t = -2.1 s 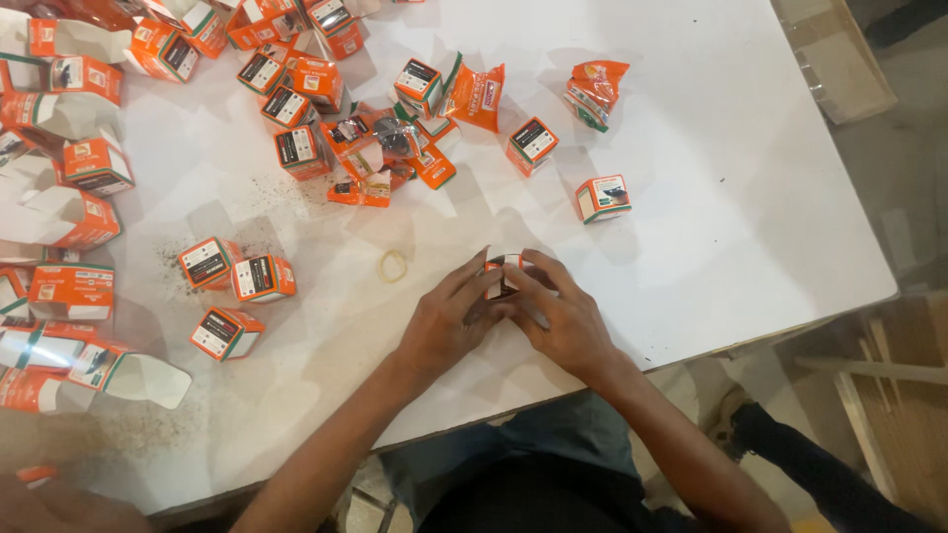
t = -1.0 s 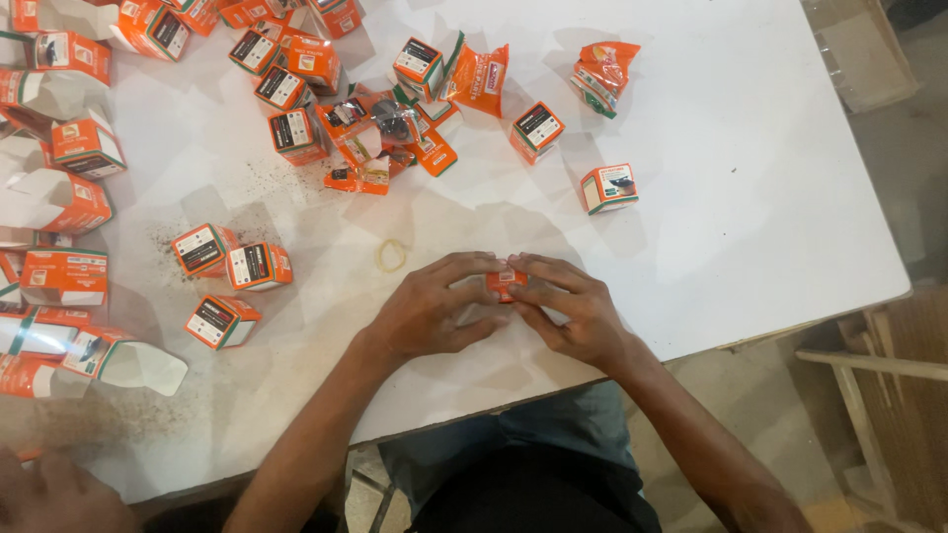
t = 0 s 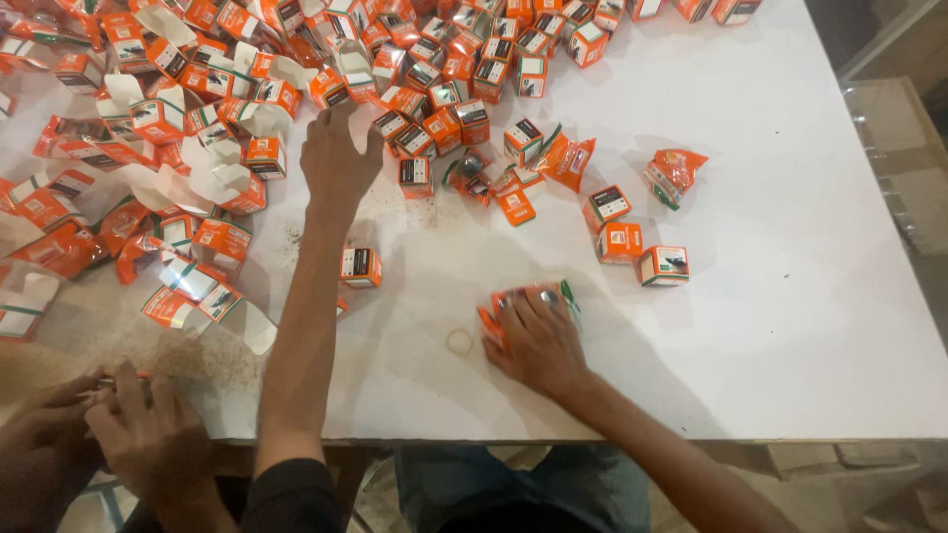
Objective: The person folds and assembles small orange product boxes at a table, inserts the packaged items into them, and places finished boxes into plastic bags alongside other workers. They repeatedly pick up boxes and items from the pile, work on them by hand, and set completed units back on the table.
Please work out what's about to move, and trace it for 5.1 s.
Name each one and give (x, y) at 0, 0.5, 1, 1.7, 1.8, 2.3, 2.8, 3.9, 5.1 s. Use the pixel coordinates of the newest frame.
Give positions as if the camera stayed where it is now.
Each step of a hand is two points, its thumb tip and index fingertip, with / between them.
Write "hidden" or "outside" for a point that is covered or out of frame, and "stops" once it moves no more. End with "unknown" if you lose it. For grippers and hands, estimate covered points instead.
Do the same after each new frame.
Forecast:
small orange product box: (354, 70) (356, 66) (515, 272) (560, 327) (561, 330) (563, 330) (559, 321) (550, 305) (549, 305)
orange plastic packet with part: (499, 318) (556, 332) (618, 360) (569, 320) (566, 320) (588, 316) (567, 310) (552, 310) hidden
orange plastic packet with part: (536, 302) (562, 246) stops
left hand: (379, 125)/(356, 107) (421, 93)/(383, 64) (523, 303)/(510, 234) (564, 364)/(561, 299) (568, 362)/(563, 298) (570, 361)/(561, 310) (565, 360)/(552, 307) (552, 330)/(533, 279) (542, 335)/(548, 319)
right hand: (490, 332)/(504, 310) (554, 328)/(562, 309) (632, 334)/(623, 335) (583, 344)/(581, 317) (580, 355)/(585, 316) (594, 338)/(597, 319) (580, 334)/(573, 313) (542, 349)/(556, 302) (560, 334)/(557, 312)

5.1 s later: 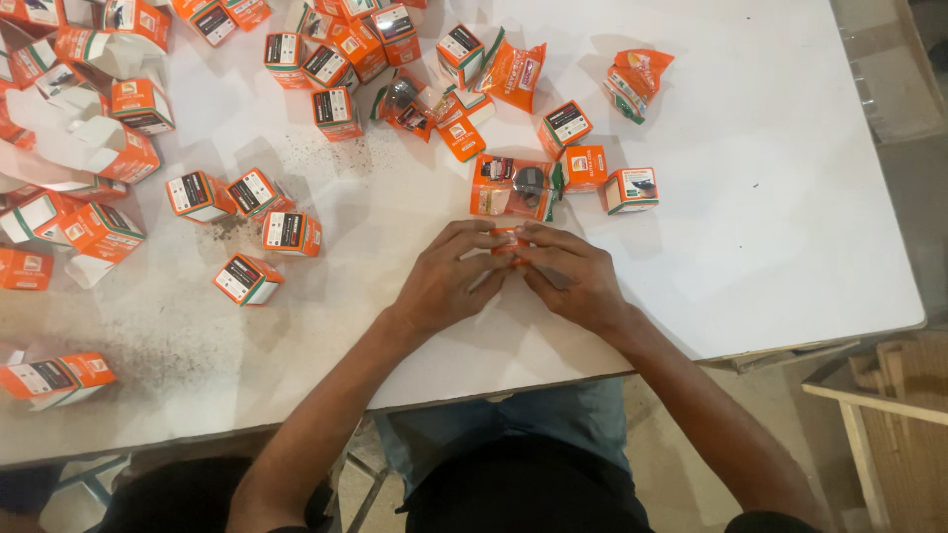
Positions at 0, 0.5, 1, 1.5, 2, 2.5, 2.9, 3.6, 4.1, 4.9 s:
small orange product box: (507, 244) (513, 252) (513, 252) (576, 190) stops
small orange product box: hidden hidden hidden hidden outside (465, 189) (521, 280) (528, 289) (524, 268) (529, 244)
orange plastic packet with part: (406, 107) (406, 107) (406, 107) (406, 107) (421, 248) (560, 266) (537, 272) (535, 290) (526, 272) hidden
left hand: (504, 275)/(507, 259) (505, 280)/(503, 270) (510, 286)/(505, 276) (357, 141)/(347, 110) outside (456, 215)/(456, 144) (519, 308)/(519, 246) (529, 316)/(535, 260) (521, 295)/(521, 237) (519, 279)/(517, 239)
right hand: (523, 272)/(516, 249) (530, 280)/(522, 264) (528, 280)/(519, 263) (463, 197)/(445, 158) (424, 267)/(423, 246) (586, 246)/(560, 250) (537, 283)/(551, 278) (542, 305)/(547, 279) (532, 297)/(530, 258) (525, 274)/(528, 246)

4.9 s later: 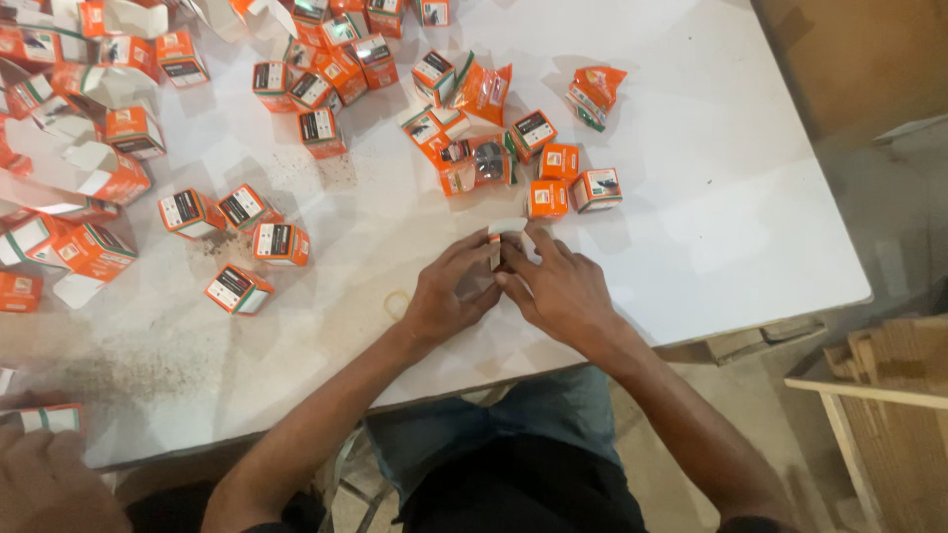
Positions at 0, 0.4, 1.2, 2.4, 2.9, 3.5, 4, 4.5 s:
small orange product box: (507, 249) (502, 250) (468, 229) (465, 233) (511, 211) (528, 194) stops
small orange product box: hidden hidden (560, 31) (560, 31) (560, 31) (560, 31) (560, 31) outside
orange plastic packet with part: (476, 164) (476, 164) (476, 164) (476, 164) (476, 164) (461, 272) (469, 273) (454, 291)
left hand: (499, 283)/(494, 243) (495, 279)/(498, 247) (465, 250)/(460, 239) (464, 262)/(462, 244) (454, 220)/(456, 181) (469, 120)/(470, 111) (554, 39)/outside (572, 25)/outside
right hand: (505, 278)/(506, 251) (512, 282)/(519, 243) (483, 253)/(478, 233) (474, 256)/(472, 241) (501, 236)/(501, 219) (465, 292)/(428, 256) (450, 295)/(464, 275) (452, 306)/(438, 282)

